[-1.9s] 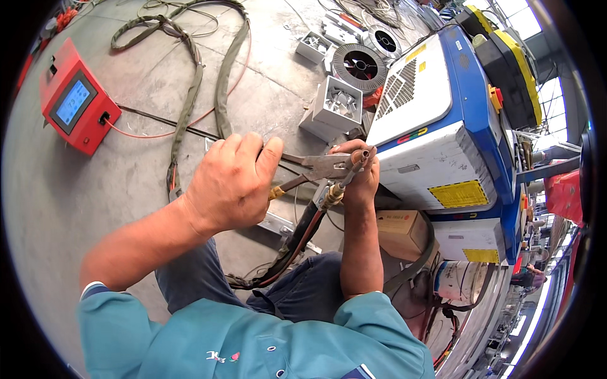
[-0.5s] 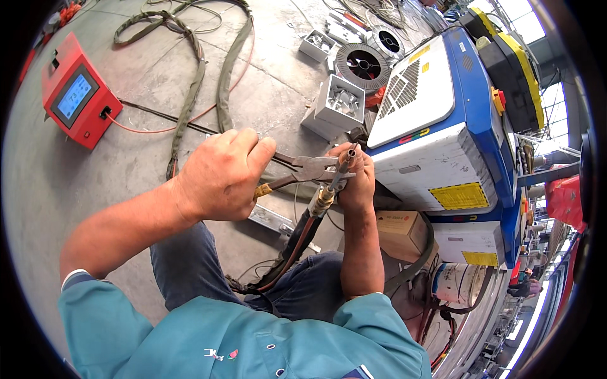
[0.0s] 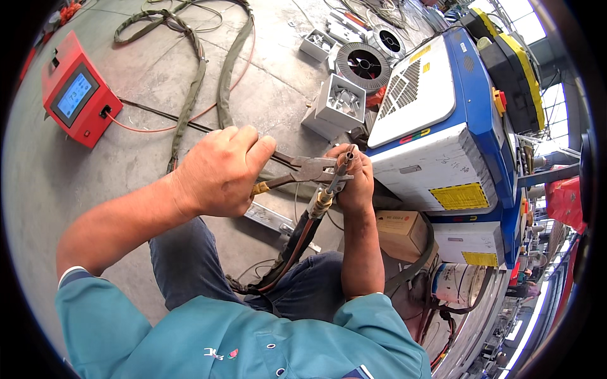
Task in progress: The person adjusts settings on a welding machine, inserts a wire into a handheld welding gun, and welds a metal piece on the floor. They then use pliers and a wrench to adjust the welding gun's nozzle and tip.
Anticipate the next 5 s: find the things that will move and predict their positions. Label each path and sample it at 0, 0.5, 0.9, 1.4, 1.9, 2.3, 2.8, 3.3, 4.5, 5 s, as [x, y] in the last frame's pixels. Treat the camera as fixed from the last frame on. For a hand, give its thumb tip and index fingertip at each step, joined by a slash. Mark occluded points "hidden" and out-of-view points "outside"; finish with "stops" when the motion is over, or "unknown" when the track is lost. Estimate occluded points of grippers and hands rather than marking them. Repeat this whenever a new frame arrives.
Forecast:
metal pliers with yellow grip: [303, 170] [301, 169] [301, 169] [298, 168] [296, 168] [297, 171] [296, 171] [266, 150] [270, 174] [274, 180]
left hand: [246, 176]/[263, 150] [245, 173]/[263, 147] [244, 177]/[262, 149] [242, 178]/[255, 153] [242, 183]/[255, 156] [243, 185]/[257, 158] [244, 176]/[258, 148] [227, 170]/[247, 139] [245, 225]/[257, 202] [245, 231]/[250, 216]
right hand: [354, 145]/[326, 162] [351, 144]/[323, 161] [350, 143]/[323, 160] [348, 139]/[319, 157] [345, 139]/[316, 155] [337, 141]/[319, 163] [335, 143]/[320, 163] [341, 142]/[327, 159] [341, 149]/[334, 163] [339, 150]/[332, 168]

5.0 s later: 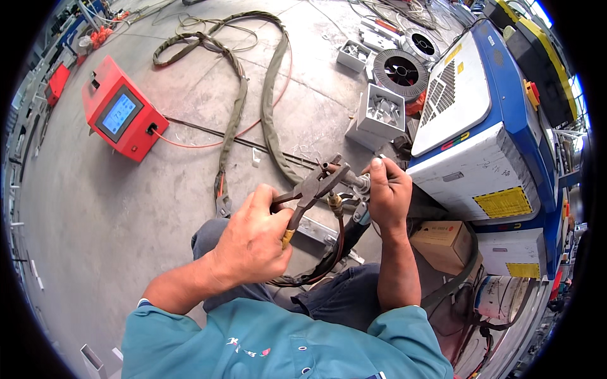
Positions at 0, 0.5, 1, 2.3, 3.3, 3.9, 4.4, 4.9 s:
metal pliers with yellow grip: [310, 190] [302, 184] [333, 175] [323, 167] [303, 179] [266, 188] [300, 99] [336, 127]
handheld welding gun with copper nozzle: [361, 193] [369, 189] [377, 191] [402, 207] [338, 147] [359, 166] [333, 169] [347, 173]
left hand: [282, 239]/[287, 224] [278, 234]/[291, 197] [345, 212]/[344, 186] [328, 189]/[336, 177] [314, 179]/[321, 176] [279, 187]/[279, 169] [250, 105]/[284, 92] [304, 108]/[332, 96]
right hand: [373, 160]/[368, 177] [382, 154]/[374, 171] [390, 152]/[379, 166] [417, 178]/[393, 193] [411, 161]/[399, 131] [389, 159]/[380, 150] [343, 160]/[338, 146] [349, 164]/[348, 153]

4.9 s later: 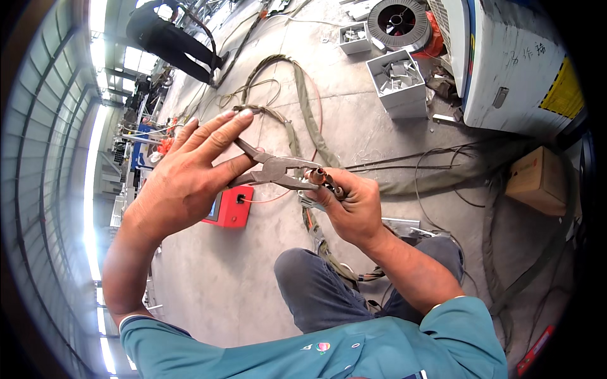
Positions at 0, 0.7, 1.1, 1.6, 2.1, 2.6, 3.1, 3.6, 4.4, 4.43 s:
metal pliers with yellow grip: [271, 170] [253, 190] [251, 200] [255, 202] [276, 203] [274, 212] [277, 206] [278, 206] [286, 217] [293, 224]
handheld welding gun with copper nozzle: [315, 192] [300, 210] [296, 217] [296, 217] [306, 216] [303, 225] [308, 219] [309, 219] [353, 163] [352, 165]
left hand: [235, 179]/[247, 157] [202, 170]/[237, 160] [201, 182]/[228, 150] [204, 187]/[236, 151] [216, 197]/[255, 162] [216, 205]/[252, 174] [227, 202]/[256, 171] [234, 207]/[258, 166] [282, 221]/[283, 218] [289, 227]/[291, 227]
right hand: [309, 185]/[310, 174] [298, 211]/[301, 190] [294, 220]/[296, 196] [290, 220]/[291, 196] [292, 215]/[296, 203] [295, 226]/[295, 215] [295, 223]/[296, 213] [299, 221]/[299, 210] [337, 155]/[346, 149] [334, 157]/[344, 151]

